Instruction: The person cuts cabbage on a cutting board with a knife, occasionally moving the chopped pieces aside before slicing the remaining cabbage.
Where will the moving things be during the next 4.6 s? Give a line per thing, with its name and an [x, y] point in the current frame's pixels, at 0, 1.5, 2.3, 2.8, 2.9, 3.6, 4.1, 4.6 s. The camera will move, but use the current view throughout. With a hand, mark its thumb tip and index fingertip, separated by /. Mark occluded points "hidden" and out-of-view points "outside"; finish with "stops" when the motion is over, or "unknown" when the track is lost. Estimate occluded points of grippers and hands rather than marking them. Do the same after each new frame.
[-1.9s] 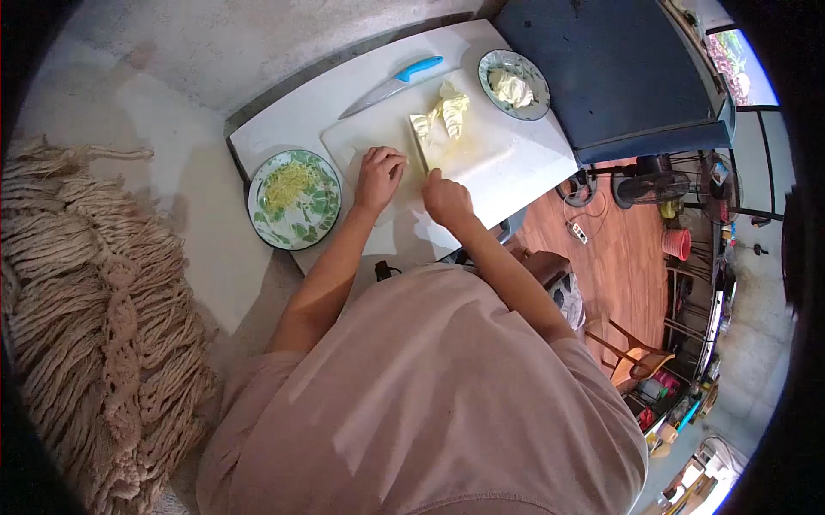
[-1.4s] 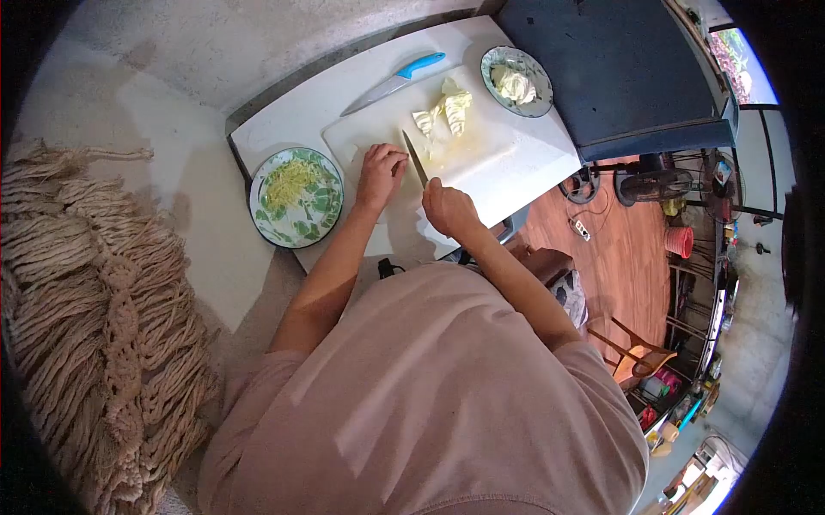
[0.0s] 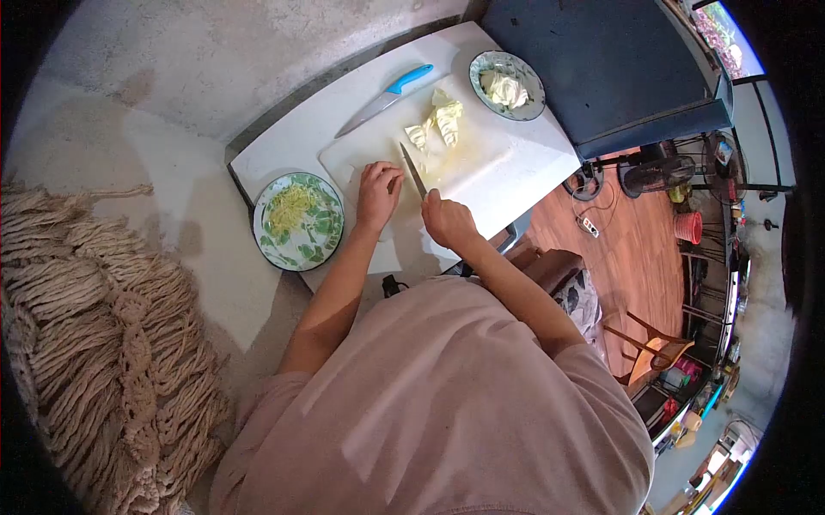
large leafy cabbage piece: [446, 117] [446, 117] [446, 117] [441, 111] [436, 112] [356, 147] stops
small cabbage wedge: [416, 135] [416, 135] [416, 135] [416, 135] [416, 135] [416, 135] [420, 136] [382, 139]
right hand: [424, 206]/[437, 205] [420, 207]/[432, 205] [432, 196]/[445, 195] [442, 125]/[447, 92] [440, 130]/[434, 102] [361, 152]/[357, 131] [428, 140]/[418, 132] [399, 148]/[404, 134]

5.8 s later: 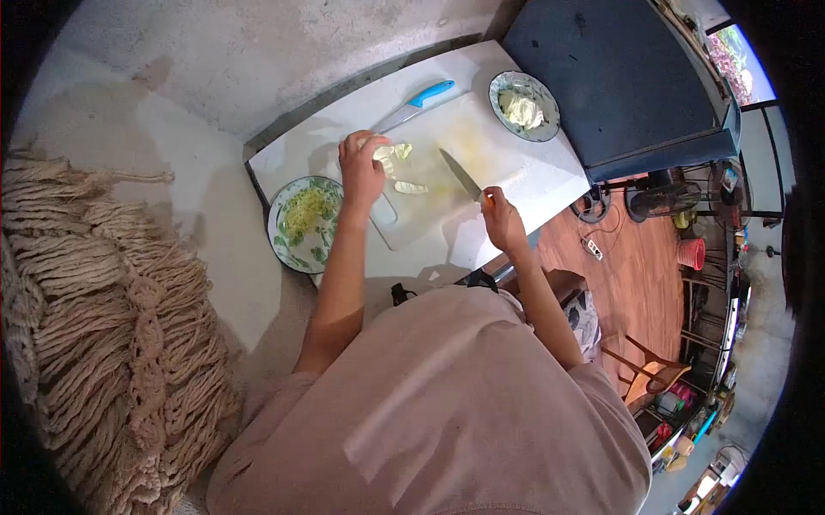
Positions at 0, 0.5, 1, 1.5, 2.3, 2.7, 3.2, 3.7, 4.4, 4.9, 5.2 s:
orange-handled knife: [474, 192] [472, 191] [460, 198] [454, 186] [490, 184] [467, 203] [464, 203] [459, 207] [461, 199] [454, 203] [449, 187]
narrow cabbage strip: [411, 188] [411, 188] [411, 188] [419, 184] [430, 179] [441, 183] stops
squarish cabbage chunk: hidden [375, 151] [363, 160] [352, 170] stops
left hand: [375, 161]/[385, 144] [384, 163]/[378, 144] [379, 172]/[373, 146] [424, 184]/[430, 171] [427, 188]/[429, 177] [440, 188]/[443, 179] [429, 197]/[442, 187] stops
right hand: [485, 202]/[489, 194] [482, 202]/[482, 199] [472, 210]/[471, 205] [463, 197]/[466, 188] [494, 192]/[500, 185] [469, 214]/[476, 213] [465, 217]/[474, 214] [461, 222]/[470, 219] [462, 213]/[471, 212] [457, 218]/[466, 216] [455, 207]/[460, 202]

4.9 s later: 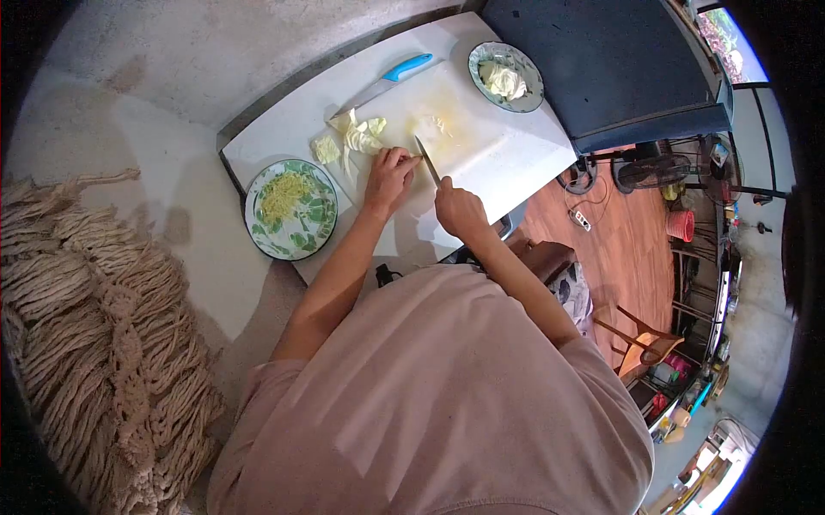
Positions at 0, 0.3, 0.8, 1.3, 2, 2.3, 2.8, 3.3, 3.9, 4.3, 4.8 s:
orange-handled knife: [436, 178] [429, 162] [439, 173] [433, 175] [439, 173] [433, 179] [426, 158] [432, 176] [424, 169] [436, 169] [430, 176]
right hand: [440, 193]/[449, 191] [437, 182]/[442, 176] [440, 188]/[451, 186] [438, 192]/[447, 189] [441, 188]/[452, 187] [435, 193]/[446, 191] [433, 179]/[438, 173] [433, 190]/[444, 188] [433, 194]/[437, 187] [438, 183]/[449, 182] [432, 191]/[443, 190]

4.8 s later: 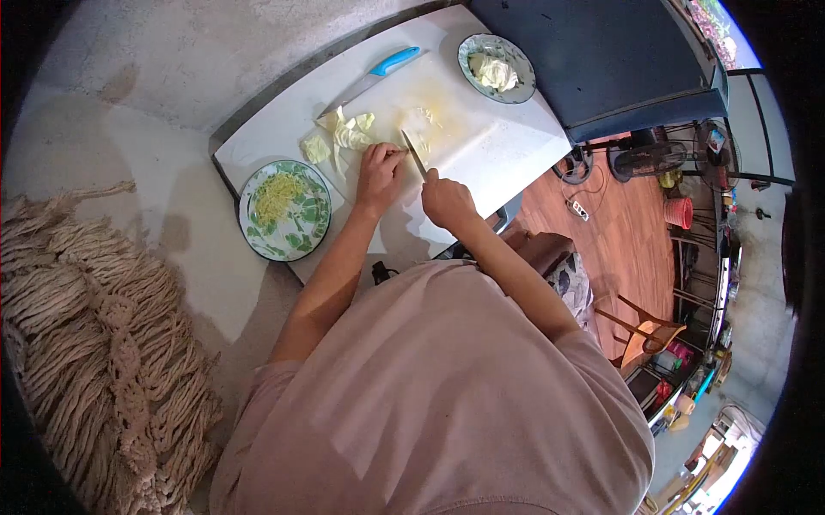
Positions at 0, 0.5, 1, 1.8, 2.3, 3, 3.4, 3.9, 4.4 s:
orange-handled knife: [423, 171] [425, 159] [420, 170] [427, 159] [418, 169] [423, 159] [417, 168] [411, 162] [440, 158]
left hand: [397, 164]/[406, 152] [396, 166]/[405, 152] [397, 166]/[404, 153] [394, 165]/[403, 151] [396, 164]/[403, 152] [393, 163]/[402, 149] [394, 163]/[400, 150] [394, 162]/[400, 149] [394, 147]/[396, 140]
right hand: [426, 186]/[436, 184] [426, 177]/[435, 174] [426, 188]/[434, 184] [430, 177]/[440, 172] [421, 186]/[432, 182] [427, 175]/[436, 173] [423, 184]/[431, 181] [420, 184]/[425, 176] [440, 175]/[451, 172]

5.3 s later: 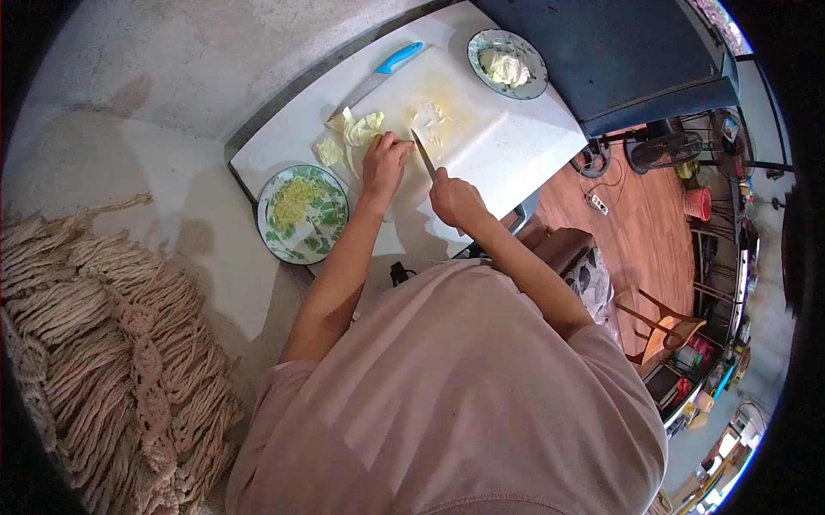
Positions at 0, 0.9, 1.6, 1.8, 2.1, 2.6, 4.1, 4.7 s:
orange-handled knife: [432, 171] [430, 165] [423, 167] [424, 154] [427, 160] [426, 167] [421, 152] [478, 110]
narrow cabbage strip: [410, 145] [410, 146] [409, 146] [408, 146] [407, 146] [408, 146] [405, 146] [420, 170]
left hand: [408, 149]/[410, 145] [407, 150]/[410, 146] [408, 149]/[409, 145] [407, 148]/[408, 145] [407, 148]/[409, 146] [406, 147]/[407, 145] [405, 150]/[406, 145] [417, 169]/[418, 166]
right hand: [436, 186]/[445, 184] [438, 184]/[443, 180] [430, 191]/[434, 183] [433, 177]/[438, 168] [431, 178]/[440, 172] [435, 188]/[440, 181] [429, 172]/[436, 166] [474, 112]/[469, 118]

